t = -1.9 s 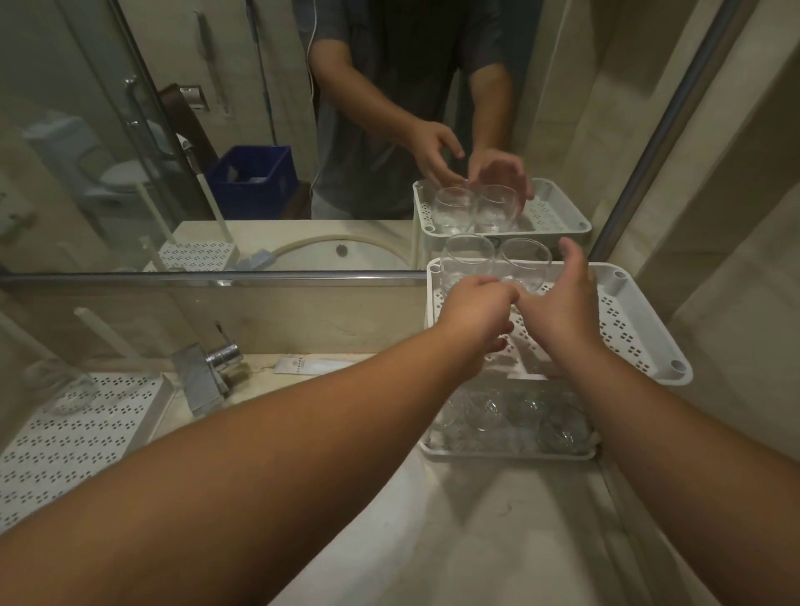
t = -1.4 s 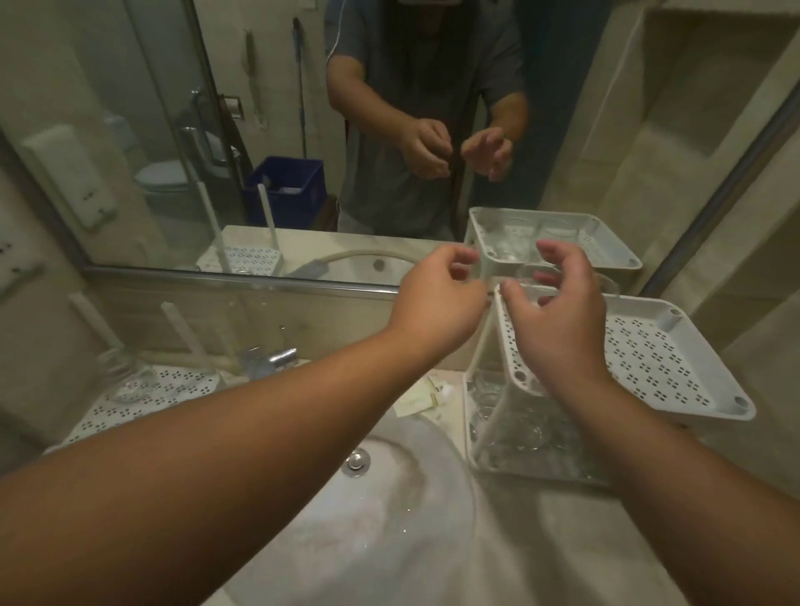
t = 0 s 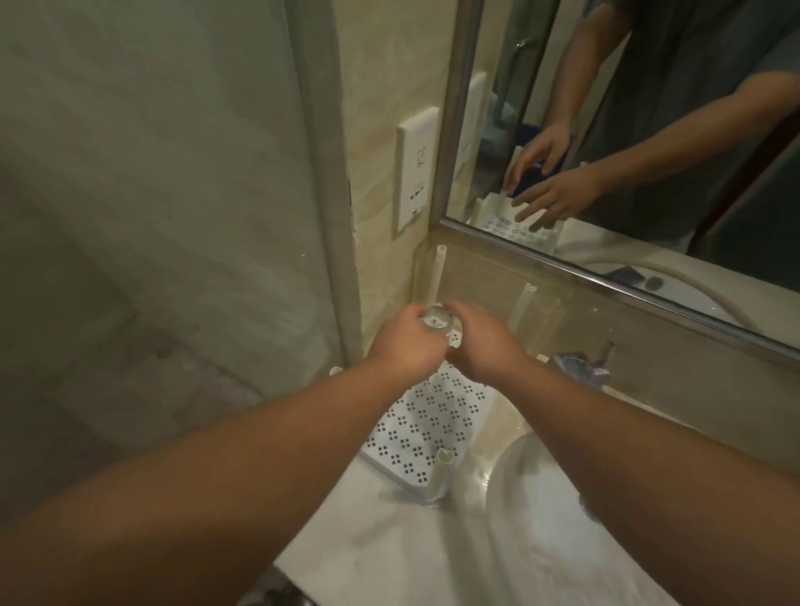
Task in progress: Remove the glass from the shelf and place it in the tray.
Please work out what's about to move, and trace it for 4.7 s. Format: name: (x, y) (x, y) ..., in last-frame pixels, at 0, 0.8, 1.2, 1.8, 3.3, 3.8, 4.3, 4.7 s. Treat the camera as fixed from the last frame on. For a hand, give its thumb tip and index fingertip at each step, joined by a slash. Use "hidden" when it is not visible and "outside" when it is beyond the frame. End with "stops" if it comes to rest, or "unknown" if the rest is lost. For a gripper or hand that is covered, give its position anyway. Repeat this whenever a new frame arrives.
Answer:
clear drinking glass: (439, 325) (427, 331) (436, 324) (445, 287) (562, 253) (714, 293) outside outside
left hand: (438, 332)/(432, 304) (408, 365)/(396, 338) (414, 379)/(418, 371) (423, 293)/(467, 338) (623, 264)/(538, 229) outside/(694, 262) outside outside
right hand: (441, 348)/(443, 303) (423, 341)/(420, 313) (427, 338)/(422, 308) (427, 298)/(426, 253) (543, 297)/(636, 196) (687, 334)/outside outside outside

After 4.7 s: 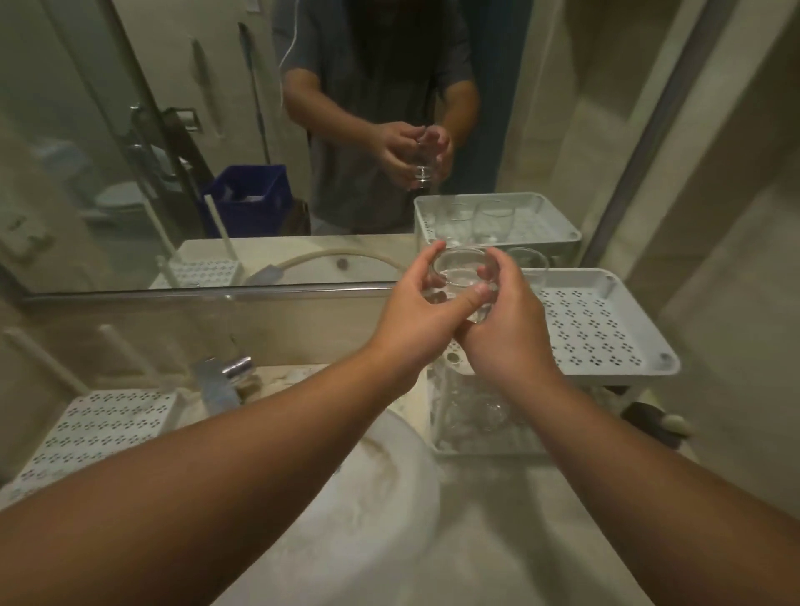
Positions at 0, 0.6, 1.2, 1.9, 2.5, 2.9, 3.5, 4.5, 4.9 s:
clear drinking glass: (462, 279) (586, 299) (582, 291) (576, 282) stops
left hand: (486, 285)/(447, 237) (604, 309)/(557, 285) (582, 315)/(564, 300) (591, 296)/(561, 282) (596, 298)/(563, 281) (592, 297)/(560, 282) (555, 321)/(538, 281) (504, 466)/(512, 441) (532, 447)/(524, 419)
right hand: (441, 313)/(485, 244) (564, 322)/(610, 275) (565, 308)/(601, 268) (563, 298)/(597, 264) (559, 292)/(597, 258) (556, 292)/(601, 255) (560, 301)/(599, 259) (542, 468)/(552, 430) (560, 436)/(561, 394)

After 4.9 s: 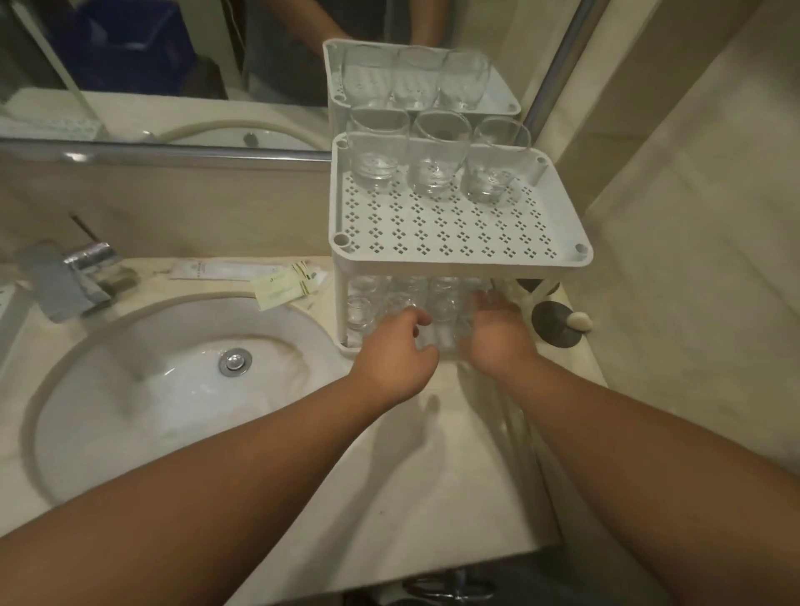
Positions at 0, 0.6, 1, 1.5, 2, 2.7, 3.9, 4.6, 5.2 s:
clear drinking glass: (476, 322) (477, 314) (477, 316) (478, 321) (459, 330) (473, 206) (392, 180) stops
left hand: (430, 342)/(428, 314) (432, 342)/(424, 315) (429, 342)/(422, 318) (437, 344)/(428, 296) (467, 364)/(469, 288) (477, 257)/(453, 163) (390, 197)/(361, 133) (407, 268)/(427, 244) (427, 345)/(428, 309)
right hand: (466, 332)/(473, 291) (465, 320)/(475, 286) (459, 328)/(475, 289) (464, 329)/(480, 294) (444, 340)/(461, 293) (421, 206)/(473, 133) (358, 176)/(400, 128) (466, 268)/(471, 247) (440, 328)/(454, 289)

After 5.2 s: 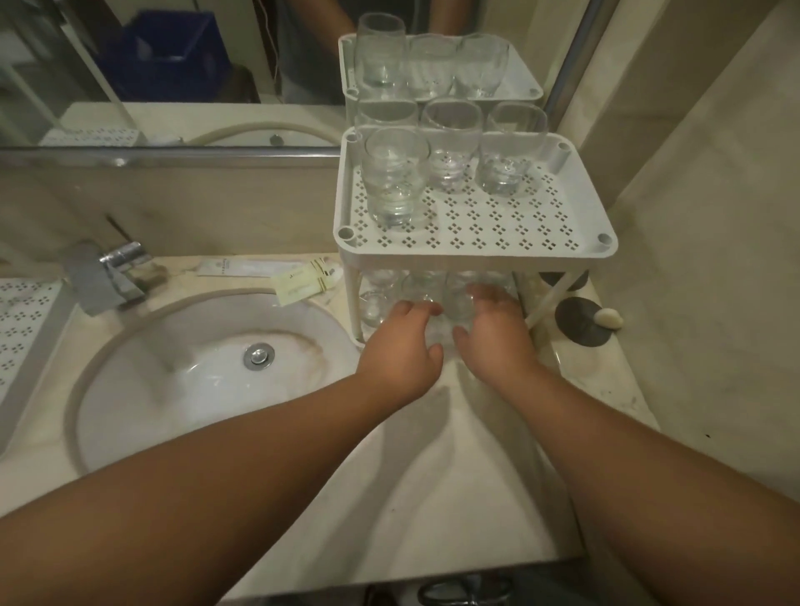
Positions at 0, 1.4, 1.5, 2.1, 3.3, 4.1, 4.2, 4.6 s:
clear drinking glass: (468, 310) (461, 315) (462, 321) (479, 297) (469, 183) (463, 187) (469, 193) (469, 193)
left hand: (438, 341)/(440, 304) (420, 337)/(416, 298) (422, 344)/(420, 300) (455, 338)/(452, 281) (452, 229)/(430, 173) (440, 229)/(434, 173) (427, 238)/(432, 190) (354, 322)/(357, 310)
right hand: (454, 324)/(470, 284) (442, 330)/(470, 287) (441, 334)/(470, 292) (446, 319)/(492, 235) (425, 193)/(490, 142) (433, 190)/(479, 129) (445, 188)/(480, 134) (412, 295)/(410, 279)

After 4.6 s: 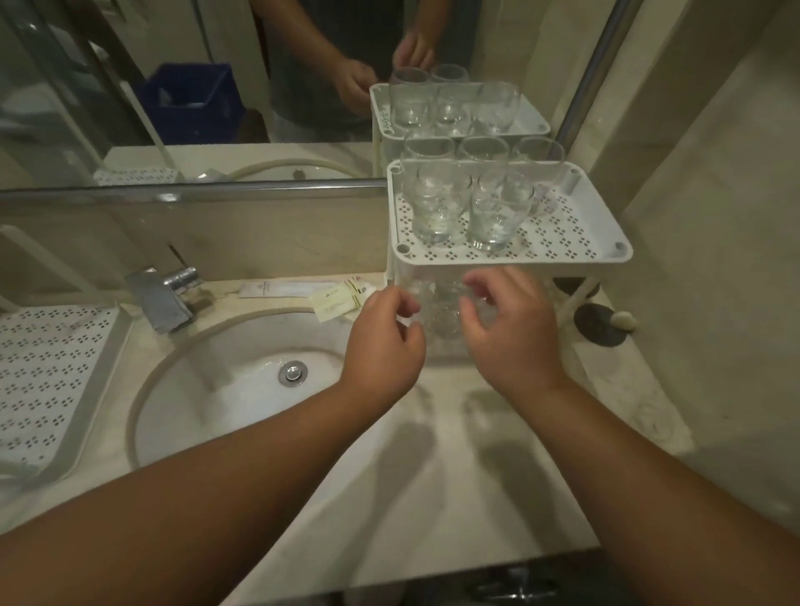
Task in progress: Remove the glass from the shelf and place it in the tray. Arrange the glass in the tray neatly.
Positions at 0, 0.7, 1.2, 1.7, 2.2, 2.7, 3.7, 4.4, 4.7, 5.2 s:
clear drinking glass: (450, 304) (450, 304) (450, 304) (450, 304) (450, 304) (450, 304) (450, 304) (454, 323) (455, 324) (461, 327)
left hand: (412, 325)/(418, 313) (401, 336)/(376, 296) (413, 326)/(401, 295) (411, 321)/(400, 291) (420, 333)/(401, 303) (419, 337)/(400, 300) (423, 348)/(427, 319) (445, 339)/(449, 307) (455, 343)/(458, 321) (482, 335)/(475, 287)
right hand: (468, 297)/(466, 283) (428, 341)/(428, 315) (422, 323)/(419, 304) (426, 327)/(422, 303) (431, 336)/(426, 312) (436, 341)/(435, 315) (439, 320)/(452, 277) (445, 337)/(458, 295) (449, 341)/(458, 296) (505, 293)/(519, 260)

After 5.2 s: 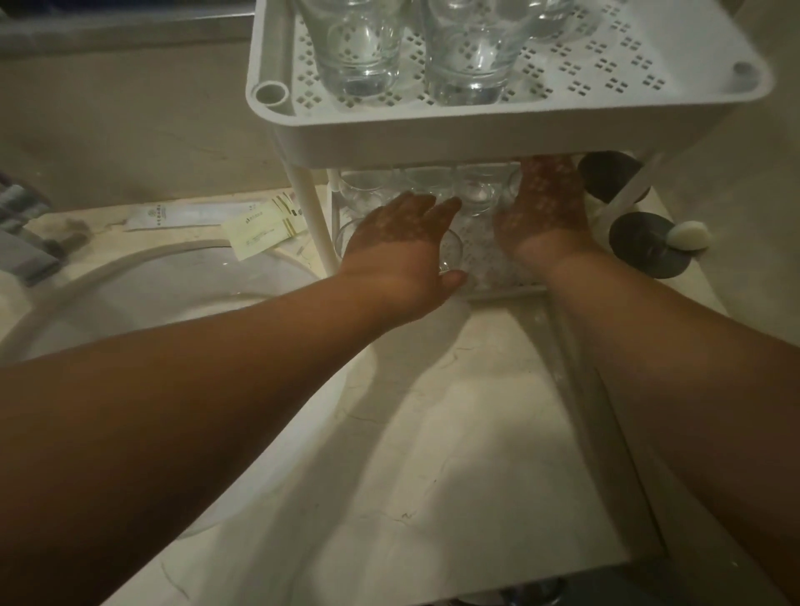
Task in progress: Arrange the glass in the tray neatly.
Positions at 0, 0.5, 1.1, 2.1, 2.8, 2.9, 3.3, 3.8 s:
clear drinking glass: (518, 202) (518, 202) (498, 225) (488, 245) (478, 259) (477, 261) (470, 270) (470, 270)
left hand: (466, 267)/(455, 190) (456, 265)/(431, 210) (455, 266)/(432, 210) (451, 266)/(430, 207) (351, 255)/(344, 267) (324, 256)/(313, 271) (292, 190)/(308, 180) (327, 192)/(343, 171)
right hand: (505, 199)/(528, 142) (506, 201)/(543, 153) (480, 227)/(518, 183) (464, 268)/(486, 211) (390, 217)/(401, 182) (378, 215)/(389, 181) (367, 189)/(379, 168) (344, 191)/(352, 150)

